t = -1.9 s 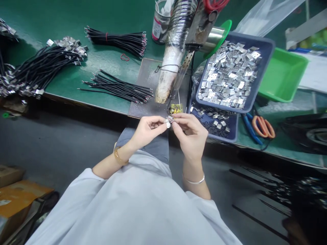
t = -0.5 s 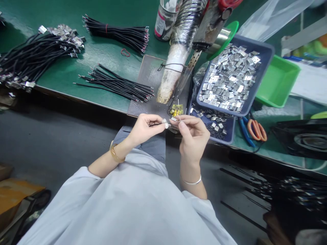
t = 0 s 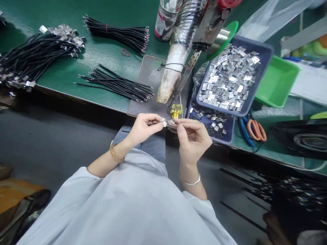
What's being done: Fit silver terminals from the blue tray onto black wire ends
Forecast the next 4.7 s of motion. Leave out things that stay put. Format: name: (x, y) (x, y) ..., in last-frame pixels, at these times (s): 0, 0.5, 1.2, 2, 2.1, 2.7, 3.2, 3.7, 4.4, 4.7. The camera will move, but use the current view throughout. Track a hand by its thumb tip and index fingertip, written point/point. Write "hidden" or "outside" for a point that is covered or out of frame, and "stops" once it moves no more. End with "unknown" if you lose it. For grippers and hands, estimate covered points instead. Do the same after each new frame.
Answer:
black wire: (153, 123) (153, 117) (154, 112) (154, 117) (153, 117) (153, 115) (153, 114) (153, 114) (157, 132) (156, 134)
silver terminal: (171, 122) (168, 116) (169, 110) (170, 114) (170, 114) (171, 112) (170, 112) (170, 112) (176, 132) (177, 136)
thin silver solder wire: hidden hidden hidden (180, 105) (180, 104) (180, 103) (181, 101) (180, 102) (217, 112) (196, 112)
left hand: (172, 126)/(165, 127) (169, 118)/(165, 120) (167, 112)/(164, 117) (167, 117)/(167, 120) (166, 116)/(167, 119) (166, 112)/(167, 116) (165, 113)/(169, 114) (164, 114)/(168, 114) (170, 135)/(172, 136) (174, 140)/(169, 141)
right hand: (177, 125)/(178, 126) (171, 123)/(170, 126) (171, 119)/(169, 125) (172, 118)/(172, 120) (171, 119)/(171, 121) (172, 118)/(171, 122) (172, 117)/(171, 121) (171, 116)/(171, 119) (222, 121)/(214, 124) (202, 115)/(201, 121)

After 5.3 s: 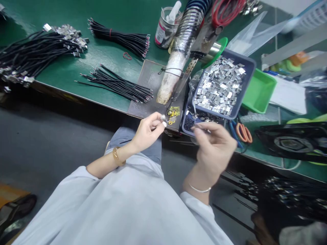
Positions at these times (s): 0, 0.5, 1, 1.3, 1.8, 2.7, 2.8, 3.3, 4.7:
black wire: (154, 126) (159, 130) (160, 131) (163, 130) (161, 130) (151, 126) (151, 125) (155, 120) (154, 134)
silver terminal: (176, 128) (176, 122) (177, 121) (179, 124) (175, 127) (170, 123) (170, 122) (168, 116) hidden
thin silver solder wire: (195, 110) (186, 107) (185, 106) (185, 107) (184, 107) (184, 108) (184, 108) hidden hidden
left hand: (170, 124)/(163, 125) (171, 127)/(165, 129) (171, 128)/(166, 130) (169, 130)/(166, 135) (169, 129)/(167, 133) (168, 126)/(166, 127) (167, 124)/(166, 125) (163, 115)/(166, 117) (160, 164)/(157, 170)
right hand: (193, 125)/(194, 126) (177, 122)/(172, 129) (177, 123)/(172, 129) (174, 123)/(173, 135) (177, 121)/(176, 131) (184, 126)/(187, 117) (190, 125)/(194, 118) (169, 119)/(171, 122) (168, 130)/(172, 136)

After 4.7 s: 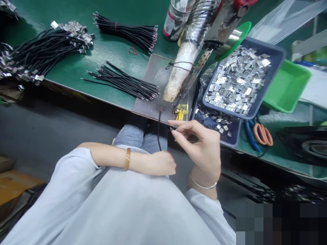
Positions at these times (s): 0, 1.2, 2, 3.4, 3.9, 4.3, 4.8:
black wire: (159, 133) (146, 126) (150, 121) (159, 125) (157, 127) (154, 127) (156, 122)
left hand: (165, 164)/(161, 170) (163, 128)/(158, 128) (173, 122)/(162, 124) (172, 124)/(171, 129) (180, 126)/(169, 129) (179, 128)/(167, 129) (179, 124)/(169, 125)
right hand: (173, 129)/(178, 136) (247, 104)/(245, 104) unknown

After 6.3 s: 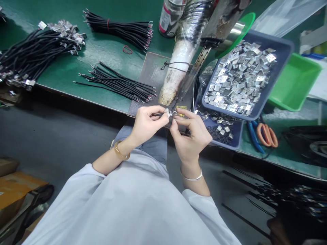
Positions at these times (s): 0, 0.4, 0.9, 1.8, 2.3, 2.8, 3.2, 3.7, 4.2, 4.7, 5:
black wire: (156, 114) (156, 115) (156, 123) (155, 118) (156, 124) (153, 126) (155, 120) (157, 117) (156, 117) (156, 120) (138, 119)
silver terminal: (173, 114) (174, 114) (173, 119) (173, 114) (175, 123) (173, 124) (170, 119) (173, 113) (171, 115) (171, 119) (154, 121)
thin silver solder wire: hidden hidden hidden hidden (188, 102) (195, 103) (191, 104) (190, 104) (190, 104) (189, 103) (237, 128)
left hand: (169, 115)/(170, 119) (168, 116)/(170, 117) (167, 121)/(170, 123) (167, 114)/(169, 117) (168, 122)/(170, 125) (167, 126)/(168, 126) (165, 119)/(167, 123) (167, 113)/(169, 117) (165, 116)/(168, 120) (163, 120)/(167, 122) (146, 119)/(150, 121)
right hand: (173, 119)/(173, 123) (173, 119)/(173, 123) (176, 120)/(177, 123) (173, 116)/(173, 122) (179, 119)/(182, 122) (195, 127)/(193, 124) (171, 124)/(171, 128) (172, 118)/(173, 121) (172, 121)/(172, 124) (188, 127)/(187, 129) (239, 138)/(228, 136)

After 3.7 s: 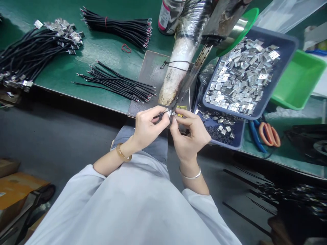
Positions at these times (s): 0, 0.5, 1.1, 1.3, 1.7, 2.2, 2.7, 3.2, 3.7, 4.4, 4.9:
black wire: (157, 118) (156, 118) (155, 121) (137, 120) (43, 31) hidden hidden hidden hidden hidden hidden
silver terminal: (173, 114) (171, 115) (171, 119) (154, 121) hidden hidden hidden hidden hidden hidden hidden
black wire: hidden hidden hidden hidden hidden hidden (124, 78) (132, 57) (157, 127) (156, 126) (155, 120)
silver terminal: hidden hidden hidden hidden hidden hidden hidden (219, 124) (177, 123) (181, 123) (173, 120)
thin silver solder wire: (191, 104) (190, 104) (189, 104) (239, 129) (203, 114) (200, 115) (206, 115) (220, 117) (187, 104) (191, 105) (186, 105)
left hand: (167, 114)/(169, 118) (165, 116)/(168, 120) (163, 120)/(167, 122) (146, 120)/(150, 121) (60, 39)/(51, 34) (88, 55)/(81, 51) (118, 79)/(127, 80) (132, 76)/(137, 66) (180, 128)/(173, 130) (176, 131)/(169, 128) (173, 121)/(169, 125)
right hand: (172, 119)/(173, 121) (172, 121)/(172, 125) (188, 127)/(188, 129) (241, 139)/(230, 137) (204, 120)/(207, 126) (201, 120)/(202, 121) (203, 120)/(208, 124) (225, 125)/(225, 130) (178, 126)/(176, 126) (183, 130)/(181, 128) (175, 126)/(177, 128)

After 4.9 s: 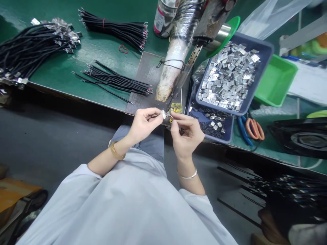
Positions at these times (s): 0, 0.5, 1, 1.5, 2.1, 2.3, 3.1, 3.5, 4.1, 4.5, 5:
black wire: (152, 116) (153, 111) (153, 113) (153, 111) (153, 114) (154, 113) (151, 119) (153, 115) (153, 118) (152, 124) (149, 135)
silver terminal: (170, 116) (168, 110) (169, 111) (169, 111) (168, 112) (170, 112) (168, 115) (167, 112) (168, 114) (167, 121) (166, 147)
thin silver solder wire: (181, 101) (182, 100) (181, 100) (181, 99) (183, 98) (182, 98) (178, 103) (178, 102) (179, 101) (182, 104) (211, 104)
left hand: (169, 116)/(166, 121) (169, 109)/(165, 115) (167, 113)/(166, 117) (166, 111)/(168, 115) (163, 113)/(167, 116) (164, 111)/(168, 114) (164, 118)/(163, 118) (163, 114)/(164, 115) (165, 117)/(164, 117) (165, 124)/(165, 125) (165, 146)/(157, 144)
right hand: (172, 121)/(173, 123) (170, 116)/(168, 121) (170, 118)/(169, 123) (170, 115)/(170, 119) (170, 117)/(170, 121) (170, 115)/(170, 118) (168, 117)/(173, 123) (169, 114)/(169, 120) (171, 118)/(171, 121) (167, 121)/(165, 122) (199, 116)/(198, 118)

